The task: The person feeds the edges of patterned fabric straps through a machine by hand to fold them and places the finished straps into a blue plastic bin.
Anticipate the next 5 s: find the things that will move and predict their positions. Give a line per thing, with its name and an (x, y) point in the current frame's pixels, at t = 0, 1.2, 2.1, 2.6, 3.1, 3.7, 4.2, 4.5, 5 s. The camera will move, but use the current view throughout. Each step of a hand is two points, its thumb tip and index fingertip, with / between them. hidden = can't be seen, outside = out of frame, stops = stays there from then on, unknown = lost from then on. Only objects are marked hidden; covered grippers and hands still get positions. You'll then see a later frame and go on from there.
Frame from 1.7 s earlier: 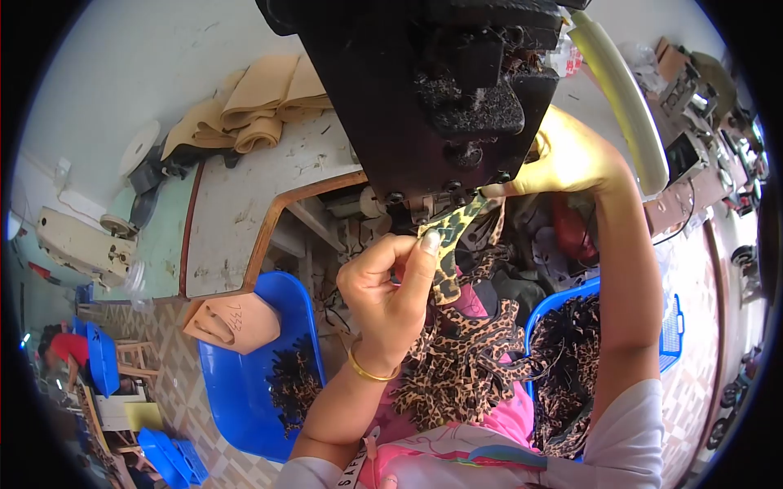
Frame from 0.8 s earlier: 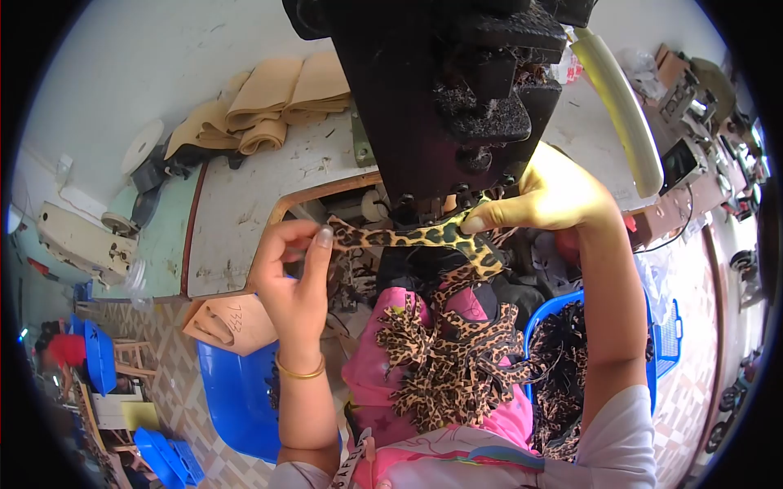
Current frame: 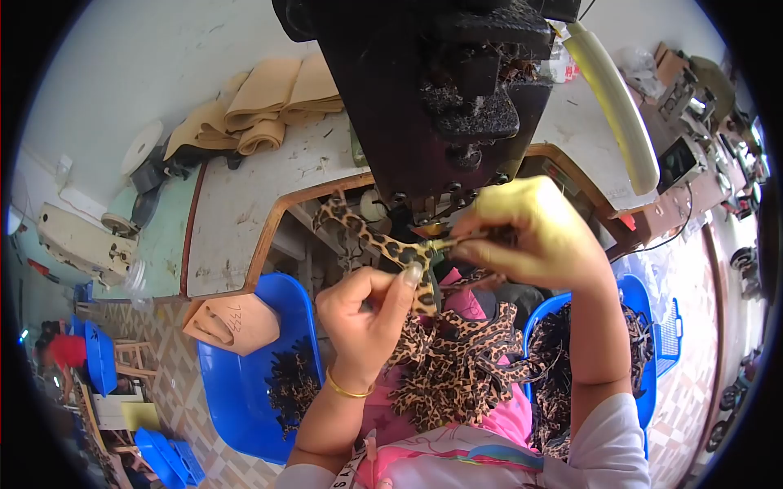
leopard-print fabric strap: (410, 254) (453, 241) (459, 231) (447, 235) (413, 240) (297, 383) (304, 394) hidden hidden
leopard-print fabric strap: hidden hidden hidden hidden hidden (457, 349) (457, 344) (452, 356) (453, 266)
left hand: (409, 273)/(401, 285) (419, 247)/(431, 249) (426, 246)/(451, 245) (422, 252)/(437, 246) (377, 242)/(381, 247) (271, 378)/(271, 384) (283, 358)/(269, 350) (444, 357)/(447, 337) (443, 272)/(438, 288)
right hand: (471, 252)/(475, 240) (442, 300)/(446, 255) (477, 167)/(476, 183) (464, 191)/(475, 198) (446, 225)/(472, 215) outside (460, 364)/(461, 344) (459, 409)/(463, 392) (481, 267)/(484, 259)

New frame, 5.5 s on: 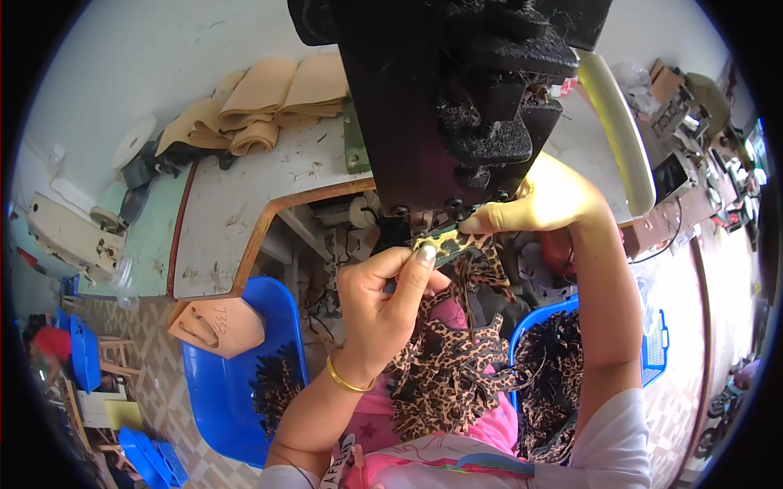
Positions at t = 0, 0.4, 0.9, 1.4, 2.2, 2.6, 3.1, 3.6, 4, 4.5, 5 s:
leopard-print fabric strap: (455, 244) (427, 252) (434, 241) (415, 256) (424, 307) (464, 243) (429, 244) (396, 259) (420, 258) (448, 252) (443, 239)
left hand: (427, 252)/(435, 272) (396, 245)/(407, 252) (362, 260)/(368, 271) (344, 262)/(351, 272) (407, 292)/(406, 289) (433, 253)/(437, 264) (390, 260)/(399, 265) (356, 260)/(363, 269) (396, 256)/(392, 262) (426, 256)/(421, 272) (404, 251)/(398, 275)
right hand: (474, 226)/(472, 223) (456, 238)/(450, 215) (501, 200)/(524, 200) (445, 235)/(455, 238) (427, 327)/(441, 323) (487, 237)/(486, 251) (457, 234)/(446, 230) (426, 263)/(444, 211) (438, 254)/(449, 201) (480, 240)/(482, 200) (482, 219)/(489, 205)

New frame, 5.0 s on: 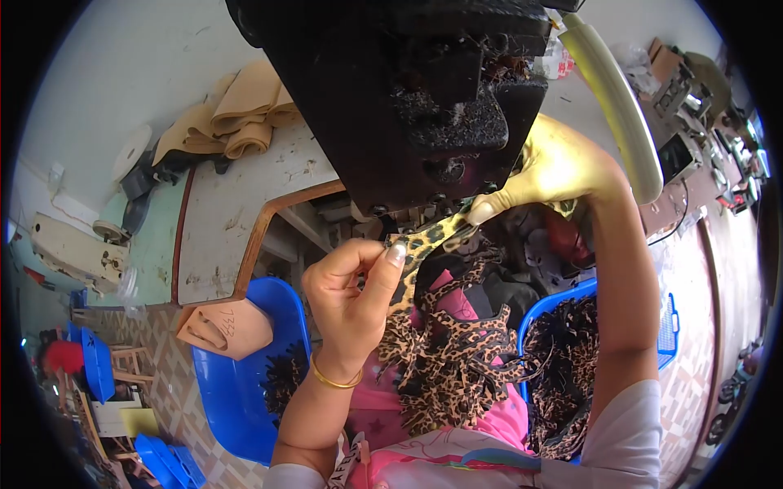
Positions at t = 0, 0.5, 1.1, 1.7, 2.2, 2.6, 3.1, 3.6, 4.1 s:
leopard-print fabric strap: (434, 235) (436, 236) (411, 252) (444, 270) (450, 248) (445, 245) (442, 238) (414, 245) (279, 302)
left hand: (395, 249)/(391, 274) (327, 247)/(325, 264) (398, 255)/(400, 285) (409, 288)/(403, 280) (419, 253)/(433, 265) (407, 256)/(420, 257) (417, 252)/(442, 263) (381, 256)/(379, 259) (250, 299)/(255, 287)
right hand: (476, 211)/(484, 195) (475, 213)/(486, 206) (449, 233)/(463, 219) (461, 298)/(460, 284) (443, 294)/(441, 249) (435, 305)/(451, 246) (465, 193)/(461, 198) (453, 229)/(453, 239) (536, 485)/(463, 481)

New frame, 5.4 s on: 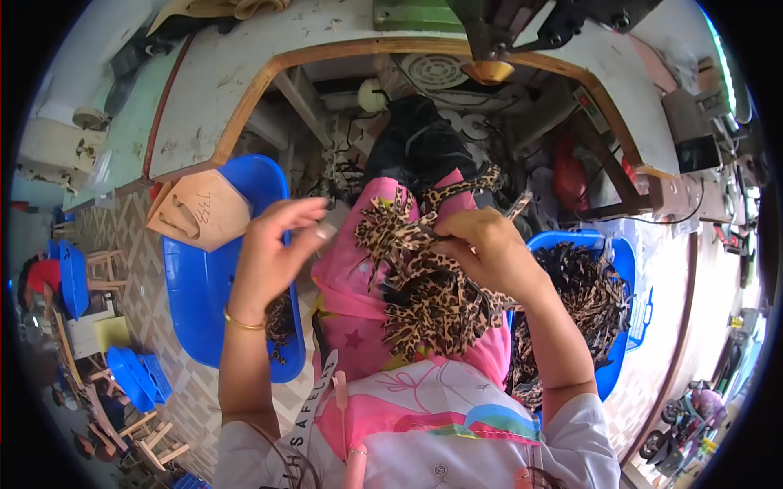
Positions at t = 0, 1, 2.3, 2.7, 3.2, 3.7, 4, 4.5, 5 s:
leopard-print fabric strap: (447, 241) (546, 85) (459, 73) (482, 85) (445, 139) (538, 104) (536, 88) (508, 82) (460, 75)
left hand: (326, 230)/(322, 207) (498, 82)/(498, 113) (321, 57)/(316, 72) (451, 81)/(408, 134) (441, 160)/(438, 185) (502, 102)/(499, 108) (499, 90)/(495, 115) (453, 82)/(453, 105) (401, 57)/(406, 72)
right hand: (442, 251)/(446, 232) (559, 58)/(565, 59) (556, 46)/(554, 64) (528, 77)/(516, 67) (455, 160)/(446, 133) (556, 110)/(552, 130) (555, 91)/(557, 114) (548, 80)/(524, 62) (496, 98)/(513, 50)

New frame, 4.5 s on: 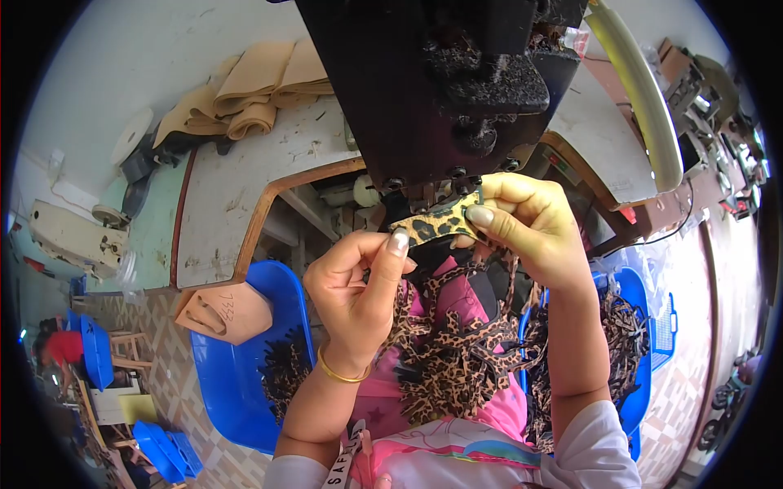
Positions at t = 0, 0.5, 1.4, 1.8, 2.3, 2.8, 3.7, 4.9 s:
leopard-print fabric strap: (440, 222) (403, 226) (427, 229) (454, 227) (443, 215) (438, 222) (407, 245) (437, 242)
left hand: (396, 238)/(401, 252) (355, 227)/(362, 236) (413, 237)/(411, 238) (435, 236)/(433, 250) (396, 229)/(387, 251) (319, 230)/(310, 254) (401, 259)/(399, 283) (417, 215)/(416, 229)
right hand: (472, 213)/(455, 194) (435, 236)/(448, 180) (434, 230)/(443, 175) (479, 195)/(480, 151) (497, 206)/(499, 180) (479, 207)/(491, 200) (474, 240)/(477, 220) (478, 209)/(470, 213)

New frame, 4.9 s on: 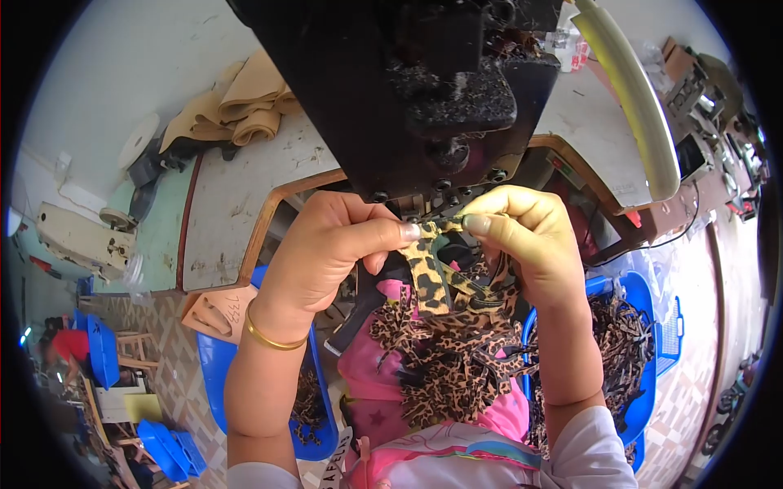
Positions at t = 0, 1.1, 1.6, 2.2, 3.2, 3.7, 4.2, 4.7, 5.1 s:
leopard-print fabric strap: (431, 251) (454, 240) (446, 237) (439, 251) (432, 236) (394, 253) (296, 340) (269, 365) (299, 390)
leopard-print fabric strap: hidden hidden hidden hidden hidden hidden (443, 373) (452, 349) (433, 381)
left hand: (409, 224)/(410, 237) (426, 241)/(437, 246) (408, 250)/(423, 252) (428, 256)/(430, 272) (414, 245)/(405, 274) (367, 261)/(358, 283) (268, 342)/(267, 339) (255, 376)/(252, 375) (302, 358)/(298, 355)
right hand: (471, 217)/(464, 221) (449, 296)/(447, 238) (443, 295)/(423, 249) (456, 211)/(462, 206) (467, 198)/(466, 193) (431, 228)/(453, 196) outside (476, 361)/(472, 341) (454, 380)/(455, 368)

